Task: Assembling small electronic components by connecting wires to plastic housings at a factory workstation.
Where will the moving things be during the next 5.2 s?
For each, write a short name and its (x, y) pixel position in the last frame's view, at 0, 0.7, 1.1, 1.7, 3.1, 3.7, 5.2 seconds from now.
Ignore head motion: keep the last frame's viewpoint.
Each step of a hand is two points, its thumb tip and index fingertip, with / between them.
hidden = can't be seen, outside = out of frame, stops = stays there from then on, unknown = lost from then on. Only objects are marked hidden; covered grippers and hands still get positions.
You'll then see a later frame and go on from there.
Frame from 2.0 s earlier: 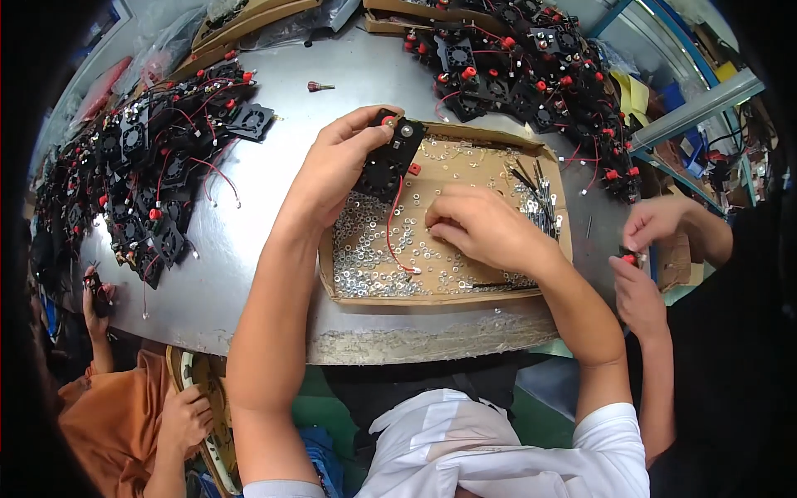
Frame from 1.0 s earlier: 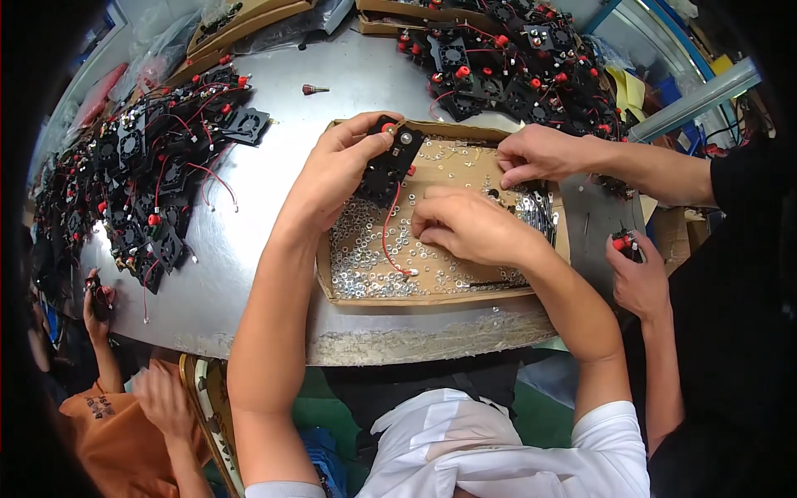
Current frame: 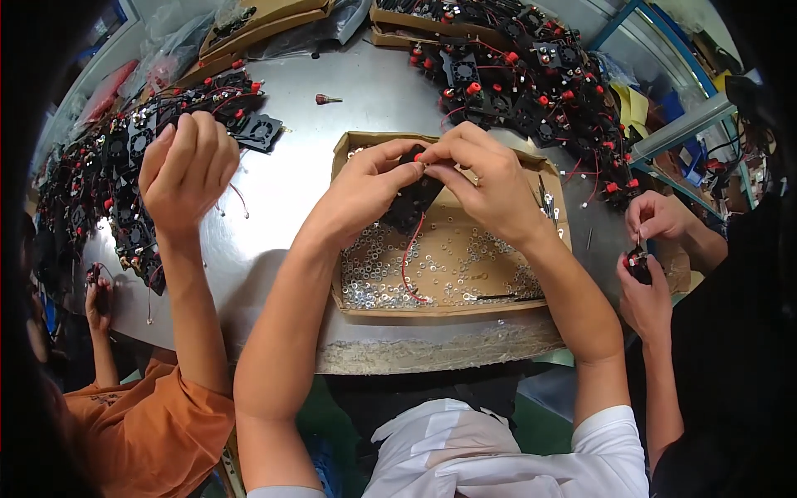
black plastic fan housing with red terminal and red wire: (412, 197) (415, 195) (415, 197) (413, 196) (391, 205) (420, 195) (398, 174)
left hand: (422, 170)/(430, 151) (423, 186)/(436, 151) (424, 185)/(433, 149) (421, 187)/(432, 150) (398, 194)/(410, 154) (431, 185)/(436, 143) (408, 153)/(407, 136)
right hand: (436, 169)/(428, 158) (433, 167)/(436, 156) (432, 169)/(435, 158) (432, 168)/(431, 155) (403, 174)/(410, 166) (431, 164)/(440, 148) (471, 190)/(456, 181)

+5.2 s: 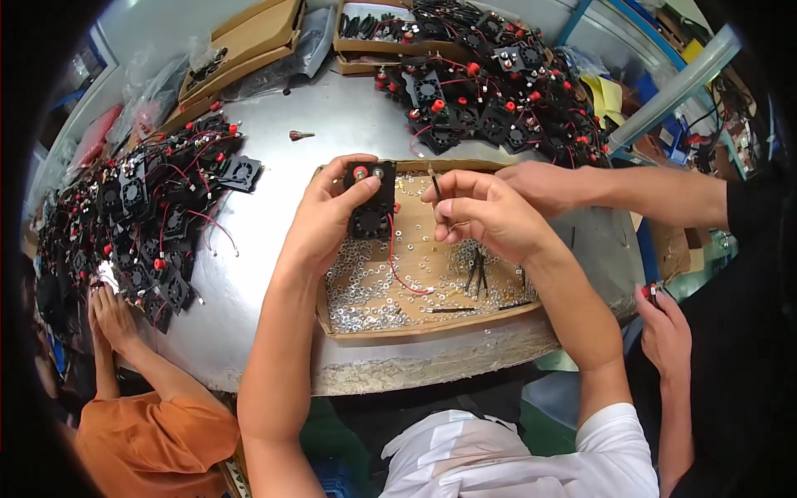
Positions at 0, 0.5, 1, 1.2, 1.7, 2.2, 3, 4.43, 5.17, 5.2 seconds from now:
black plastic fan housing with red terminal and red wire: (370, 200) (376, 202) (383, 207) (380, 206) (398, 204) (348, 216) (368, 208) (381, 209) (388, 213) (389, 213)
short black wire with ring terminal: (437, 193) (418, 201) (410, 201) (410, 198) (439, 181) hidden hidden (451, 220) stops
left hand: (377, 179)/(375, 163) (384, 182)/(386, 164) (391, 191)/(393, 167) (390, 190)/(392, 166) (405, 181)/(406, 167) (354, 184)/(359, 171) (363, 183)/(370, 164) (390, 204)/(387, 167) (397, 197)/(399, 171) (397, 196)/(399, 170)
right hand: (440, 207)/(426, 200) (418, 213)/(411, 214) (414, 213)/(405, 213) (416, 212)/(407, 212) (452, 203)/(442, 194) (423, 227)/(414, 215) (444, 198)/(439, 191) (444, 215)/(434, 209) stops

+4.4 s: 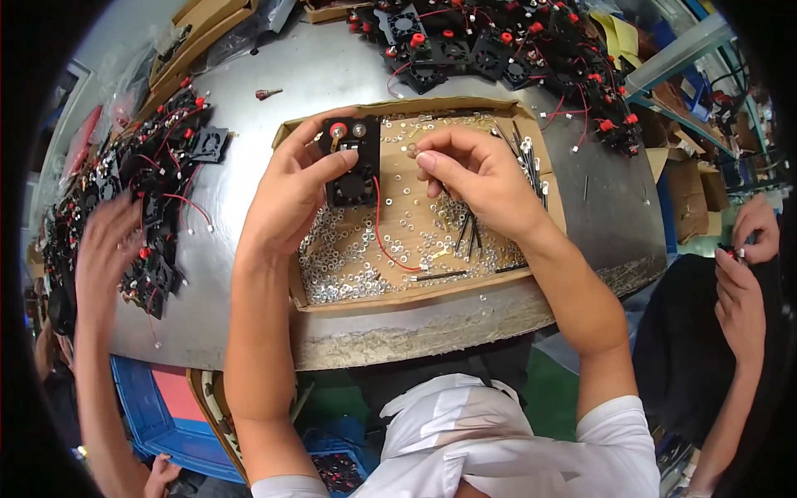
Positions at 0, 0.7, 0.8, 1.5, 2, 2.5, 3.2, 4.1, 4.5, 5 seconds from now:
black plastic fan housing with red terminal and red wire: (351, 163) (359, 167) (360, 167) (365, 170) (342, 152) (326, 146) (344, 157) (360, 171) (350, 163) (353, 158)
short black wire with ring terminal: (435, 169) (434, 167) (433, 166) (399, 151) (389, 145) (374, 143) (384, 158) (397, 174) (387, 163) (385, 150)
small silver washer: hidden hidden hidden hidden hidden hidden (408, 122) (379, 141) (400, 145) hidden
left hand: (358, 157)/(357, 115) (364, 148)/(370, 117) (365, 147)/(369, 116) (371, 150)/(377, 120) (344, 130)/(350, 109) (326, 117)/(336, 95) (348, 131)/(355, 108) (368, 147)/(375, 125) (355, 138)/(361, 115) (356, 139)/(360, 111)
right hand: (424, 164)/(414, 158) (426, 161)/(416, 153) (427, 160)/(416, 153) (397, 156)/(399, 157) (403, 150)/(404, 157) (379, 212)/(375, 205) (412, 132)/(413, 130) (390, 142)/(391, 137) (413, 144)/(403, 135) (393, 175)/(388, 169)

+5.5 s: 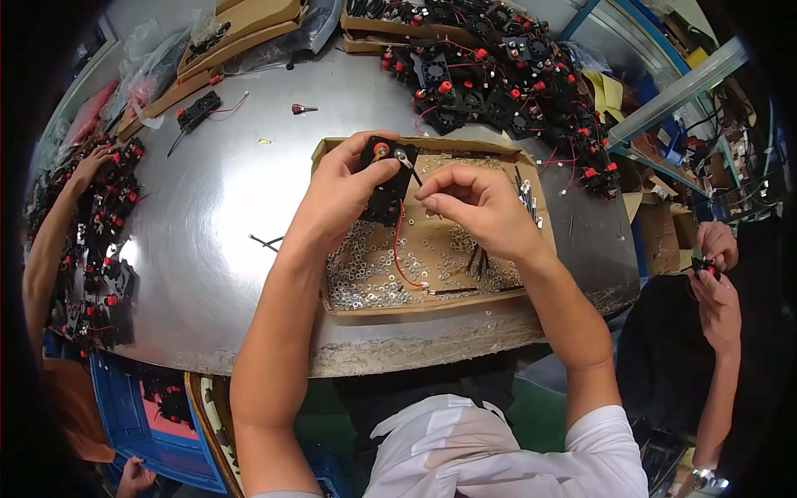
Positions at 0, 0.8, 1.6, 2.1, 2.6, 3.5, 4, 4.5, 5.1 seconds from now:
black plastic fan housing with red terminal and red wire: (387, 183) (392, 189) (392, 202) (392, 203) (390, 196) (377, 188) (391, 202) stops
short black wire with ring terminal: (417, 179) (425, 195) (416, 216) (414, 220) (403, 213) hidden hidden (412, 221) (413, 220)
left hand: (396, 164)/(398, 141) (401, 169)/(402, 151) (406, 181)/(414, 167) (404, 183)/(414, 165) (399, 174)/(406, 156) (386, 162)/(391, 148) (407, 179)/(412, 164) stops
right hand: (428, 203)/(421, 197) (442, 171)/(434, 165) (418, 179)/(411, 167) (420, 183)/(416, 169) (426, 178)/(420, 164) (432, 215)/(431, 207) (429, 179)/(420, 166) stops

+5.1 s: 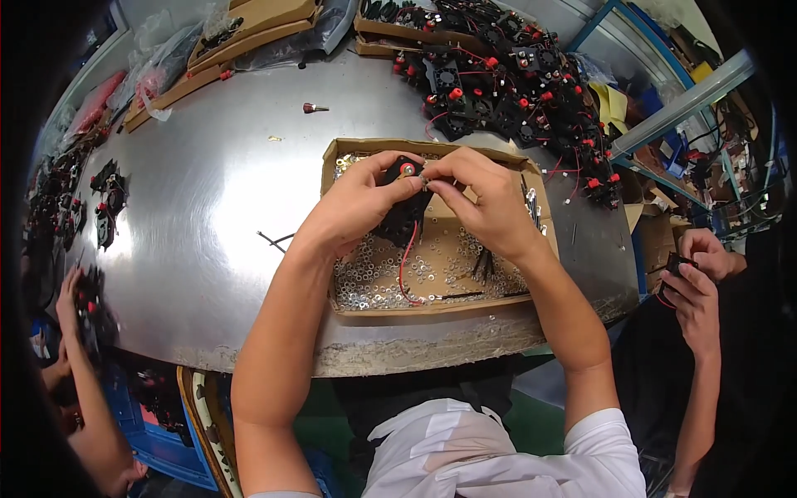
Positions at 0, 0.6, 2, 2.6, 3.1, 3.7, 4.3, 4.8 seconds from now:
black plastic fan housing with red terminal and red wire: (402, 207) (403, 209) (405, 208) (409, 212) (404, 212) (417, 208) (388, 215) (332, 141)
left hand: (420, 181)/(426, 169) (418, 186)/(426, 171) (420, 189)/(426, 170) (422, 190)/(425, 164) (418, 192)/(425, 172) (431, 190)/(437, 168) (389, 197)/(396, 166) (327, 128)/(325, 107)
right hand: (437, 184)/(430, 173) (435, 183)/(429, 172) (434, 188)/(435, 175) (211, 159)/(217, 140) (435, 187)/(433, 174) (443, 180)/(442, 167) (401, 183)/(407, 177) (505, 208)/(500, 191)

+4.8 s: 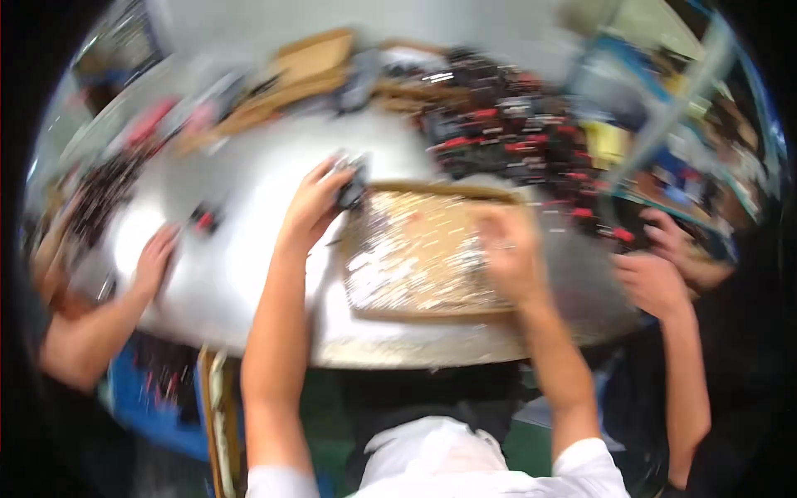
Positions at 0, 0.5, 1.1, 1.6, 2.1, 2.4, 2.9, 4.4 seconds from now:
black plastic fan housing with red terminal and red wire: (350, 183) (216, 216) (216, 216) (216, 216) (216, 216) (216, 216) (216, 216) hidden
black plastic fan housing with red terminal and red wire: hidden hidden hidden hidden hidden (439, 99) (413, 140) (368, 183)
left hand: (347, 173)/(346, 158) (283, 171)/(273, 151) (356, 186)/(362, 173) (383, 208)/(394, 194) (390, 207)/(394, 201) (368, 187)/(374, 180) (367, 161)/(380, 169) (350, 173)/(364, 155)
right hand: (481, 231)/(477, 217) (489, 235)/(491, 224) (483, 246)/(480, 239) (465, 261)/(461, 254) (423, 191)/(416, 175) (449, 113)/(437, 102) (447, 152)/(418, 134) (459, 236)/(454, 231)

